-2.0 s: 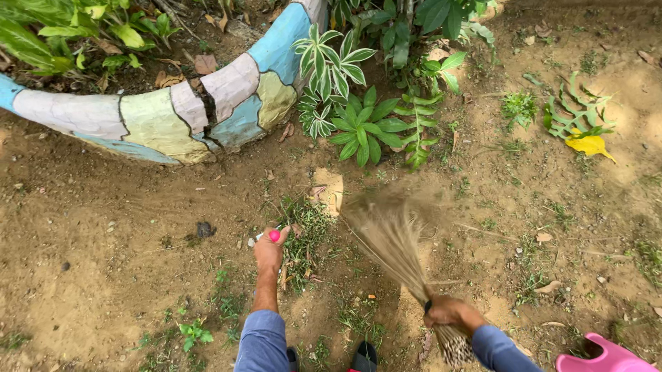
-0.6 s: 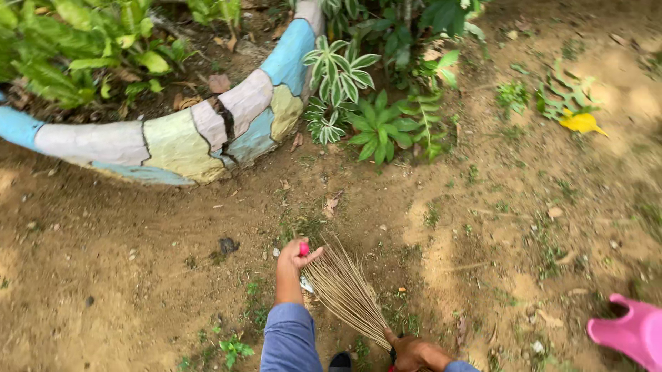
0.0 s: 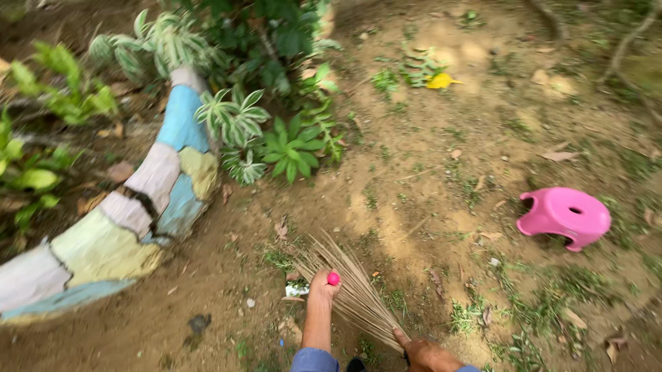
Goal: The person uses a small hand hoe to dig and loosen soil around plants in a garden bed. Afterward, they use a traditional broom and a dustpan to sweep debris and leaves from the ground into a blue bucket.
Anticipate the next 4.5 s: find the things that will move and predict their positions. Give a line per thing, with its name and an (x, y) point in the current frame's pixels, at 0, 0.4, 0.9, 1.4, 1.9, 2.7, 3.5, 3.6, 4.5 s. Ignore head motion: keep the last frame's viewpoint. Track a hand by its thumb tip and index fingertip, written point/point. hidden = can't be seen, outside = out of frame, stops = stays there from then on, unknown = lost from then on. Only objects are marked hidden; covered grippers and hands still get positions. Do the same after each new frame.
stick broom: (362, 302) (439, 280) (557, 251) outside outside outside outside outside outside
metal dustpan with pink-tipped handle: (300, 287) (378, 236) (493, 191) (627, 127) outside outside outside outside outside
pile of pulled weeds and leaves: (286, 256) (375, 205) (502, 158) (653, 92) outside outside outside outside outside
left hand: (332, 266)/(332, 265) (409, 237)/(408, 239) (520, 213)/(515, 214) (647, 156)/(636, 155) outside outside outside outside outside
right hand: (407, 371)/(398, 329) outside/(474, 325) (604, 357)/(592, 306) outside outside outside outside outside outside

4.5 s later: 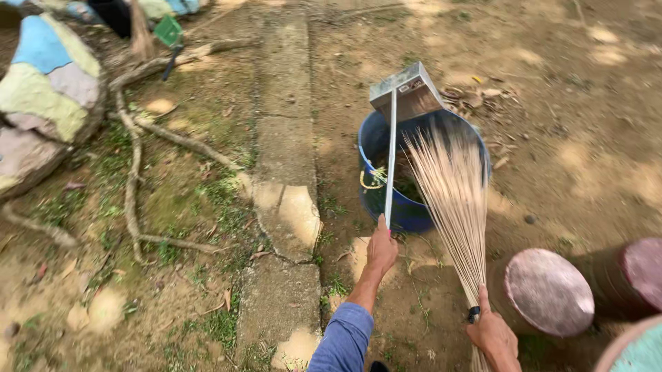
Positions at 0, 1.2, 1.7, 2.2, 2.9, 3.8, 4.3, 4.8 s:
stick broom: (461, 232) (329, 208) (347, 197) (368, 182) (382, 146) (352, 126) (357, 113) (340, 137)
metal dustpan with pink-tipped handle: (403, 93) (215, 236) (249, 236) (281, 207) (290, 211) (267, 225) (288, 231) (281, 244)
left hand: (391, 238)/(380, 212) (252, 254)/(257, 261) (273, 245)/(276, 255) (290, 218)/(293, 223) (296, 224)/(297, 227) (292, 242)/(294, 243) (301, 245)/(303, 245) (297, 271)/(293, 272)
right hand: (469, 327)/(488, 285) (355, 290)/(366, 265) (379, 262)/(382, 255) (392, 225)/(395, 221) (397, 174)/(401, 163) (376, 144)/(364, 134) (401, 112)/(379, 106) (373, 117)/(353, 125)

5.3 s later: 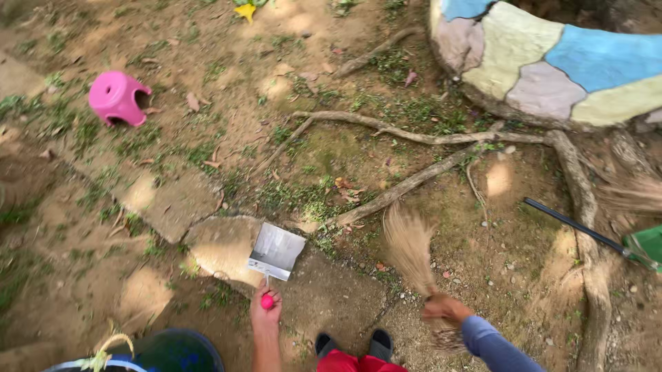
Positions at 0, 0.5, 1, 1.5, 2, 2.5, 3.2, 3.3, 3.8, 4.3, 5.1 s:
stick broom: (418, 267) (357, 239) (245, 222) (270, 211) (291, 195) (326, 207) (341, 221) (360, 217) (302, 190) (299, 187) (256, 194)
metal dustpan with pink-tipped handle: (276, 251) (237, 276) (217, 275) (209, 279) (218, 281) (194, 255) (195, 249) (198, 250) (227, 247) (235, 244) (214, 243)
left hand: (267, 281)/(265, 270) (229, 294)/(230, 289) (212, 291)/(213, 289) (210, 296)/(208, 290) (205, 288)/(204, 292) (152, 276)/(171, 264) (193, 247)/(190, 253) (196, 249)/(192, 256) (207, 248)/(204, 251) (220, 238)/(220, 243) (191, 251)/(191, 251)
right hand: (420, 311)/(417, 275) (367, 292)/(373, 264) (272, 231)/(265, 239) (270, 226)/(275, 231) (284, 225)/(293, 223) (341, 246)/(343, 245) (349, 259)/(350, 259) (349, 250)/(357, 242) (323, 218)/(327, 222) (292, 208)/(295, 206) (263, 189)/(262, 193)

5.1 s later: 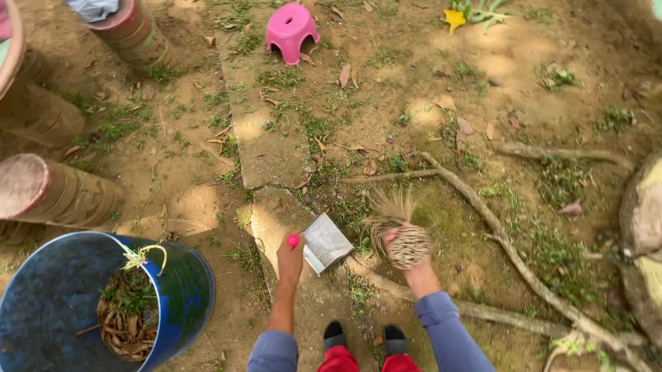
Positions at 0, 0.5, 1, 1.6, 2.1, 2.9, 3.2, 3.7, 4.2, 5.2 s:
stick broom: (396, 227) (391, 234) (386, 224) (371, 212) (340, 221) (393, 231) (399, 217) (421, 232) (403, 256) (416, 211)
metal dustpan with pink-tipped handle: (324, 243) (282, 223) (260, 235) (257, 235) (256, 247) (262, 245) (257, 246) (261, 245) (263, 243) (264, 276)
left hand: (302, 239)/(301, 237) (277, 228)/(275, 231) (279, 232)/(274, 235) (282, 233)/(277, 235) (283, 246)/(278, 248) (292, 248)/(288, 249) (292, 250)/(286, 250) (295, 253)/(290, 252) (298, 252)/(293, 248) (293, 264)/(288, 263)
right hand: (406, 226)/(403, 231) (400, 271)/(399, 271) (392, 259)/(395, 257) (384, 227)/(379, 239) (361, 237)/(352, 238) (414, 235)/(407, 239) (394, 258)/(394, 251) (434, 252)/(431, 255) (437, 274)/(424, 277) (408, 249)/(411, 242)

